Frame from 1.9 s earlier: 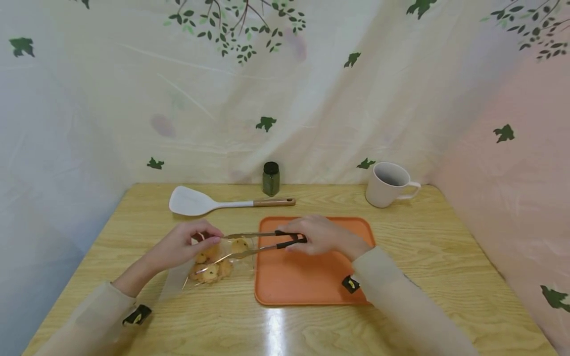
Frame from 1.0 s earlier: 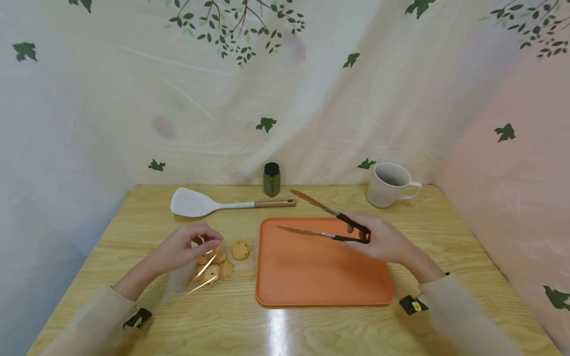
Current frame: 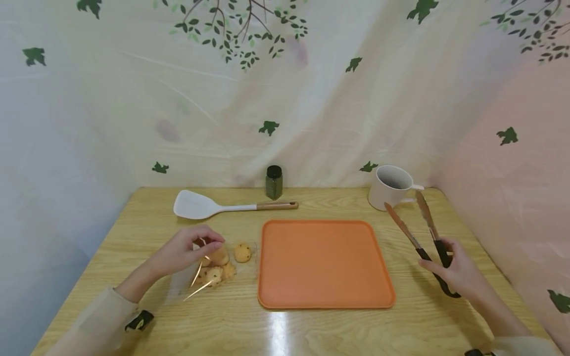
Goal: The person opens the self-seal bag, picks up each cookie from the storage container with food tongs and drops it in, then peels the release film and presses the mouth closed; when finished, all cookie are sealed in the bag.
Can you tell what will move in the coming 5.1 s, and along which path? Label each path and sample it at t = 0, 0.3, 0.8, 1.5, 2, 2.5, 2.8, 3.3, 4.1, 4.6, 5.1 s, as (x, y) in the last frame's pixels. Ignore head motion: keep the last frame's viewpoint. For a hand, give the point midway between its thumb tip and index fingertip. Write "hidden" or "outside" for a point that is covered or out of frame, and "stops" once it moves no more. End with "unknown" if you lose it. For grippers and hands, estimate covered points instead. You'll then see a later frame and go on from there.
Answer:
left hand: (222, 245) (222, 245) (222, 246) (222, 246) (223, 245) (222, 245) (222, 239) (243, 225) (248, 241) stops
right hand: (430, 249) (427, 257) (429, 256) (431, 254) (431, 257) (431, 257) (426, 250) (331, 266) (260, 286) stops

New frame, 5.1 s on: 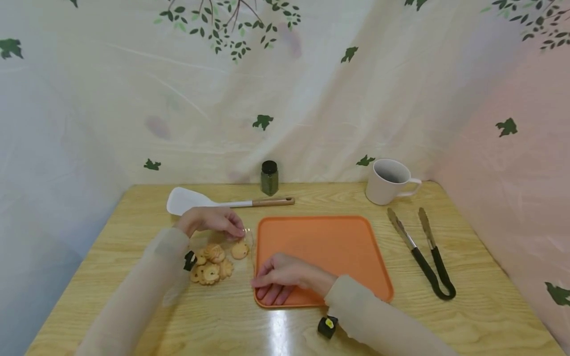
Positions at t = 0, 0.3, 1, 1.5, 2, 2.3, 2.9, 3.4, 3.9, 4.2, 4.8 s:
clear self-seal bag of cookies: (211, 265) (212, 265) (230, 260) (255, 252) (305, 287) (310, 297) (310, 294) (310, 293) (311, 300) stops
left hand: (241, 236) (242, 234) (238, 225) (242, 222) (272, 267) (279, 275) (283, 271) (289, 270) (295, 270) stops
right hand: (254, 285) (255, 283) (266, 256) (303, 228) (345, 250) (348, 260) (344, 250) (327, 245) (297, 255) stops

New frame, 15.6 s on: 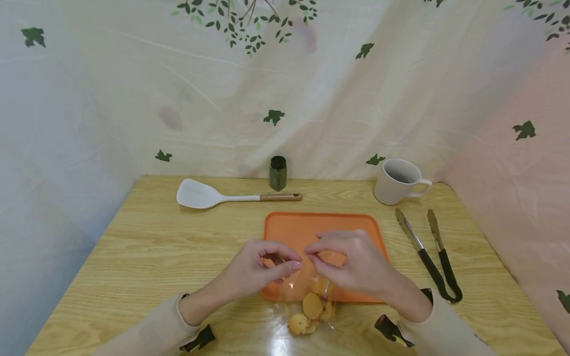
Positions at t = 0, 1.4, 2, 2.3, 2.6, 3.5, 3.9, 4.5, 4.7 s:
left hand: (300, 266) (300, 268) (298, 266) (297, 268) (294, 263) (297, 266) (299, 267) (290, 264) (285, 262)
right hand: (309, 256) (311, 252) (312, 244) (311, 229) (315, 220) (301, 250) (302, 246) (317, 236) (318, 235)

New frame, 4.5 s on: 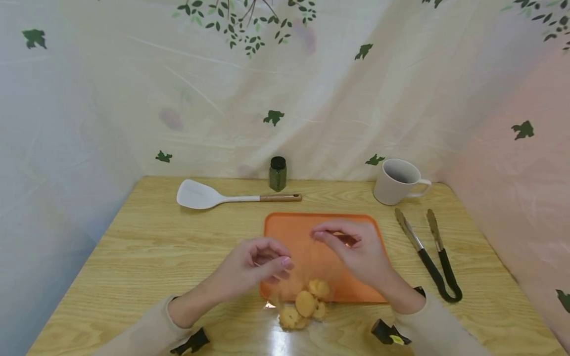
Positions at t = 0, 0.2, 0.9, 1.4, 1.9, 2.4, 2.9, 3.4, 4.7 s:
clear self-seal bag of cookies: (303, 287) (301, 285) (298, 281) (296, 279) (296, 280) (298, 281) (299, 280) (301, 279) (279, 287)
thin release film strip: hidden hidden (334, 231) (346, 225) (358, 224) (368, 224) (371, 222) (375, 219) (421, 261)
left hand: (290, 263) (285, 262) (273, 258) (268, 256) (265, 256) (264, 256) (263, 254) (263, 256) (259, 255)
right hand: (316, 236) (318, 235) (342, 217) (363, 207) (382, 202) (398, 198) (402, 197) (407, 196) (417, 227)

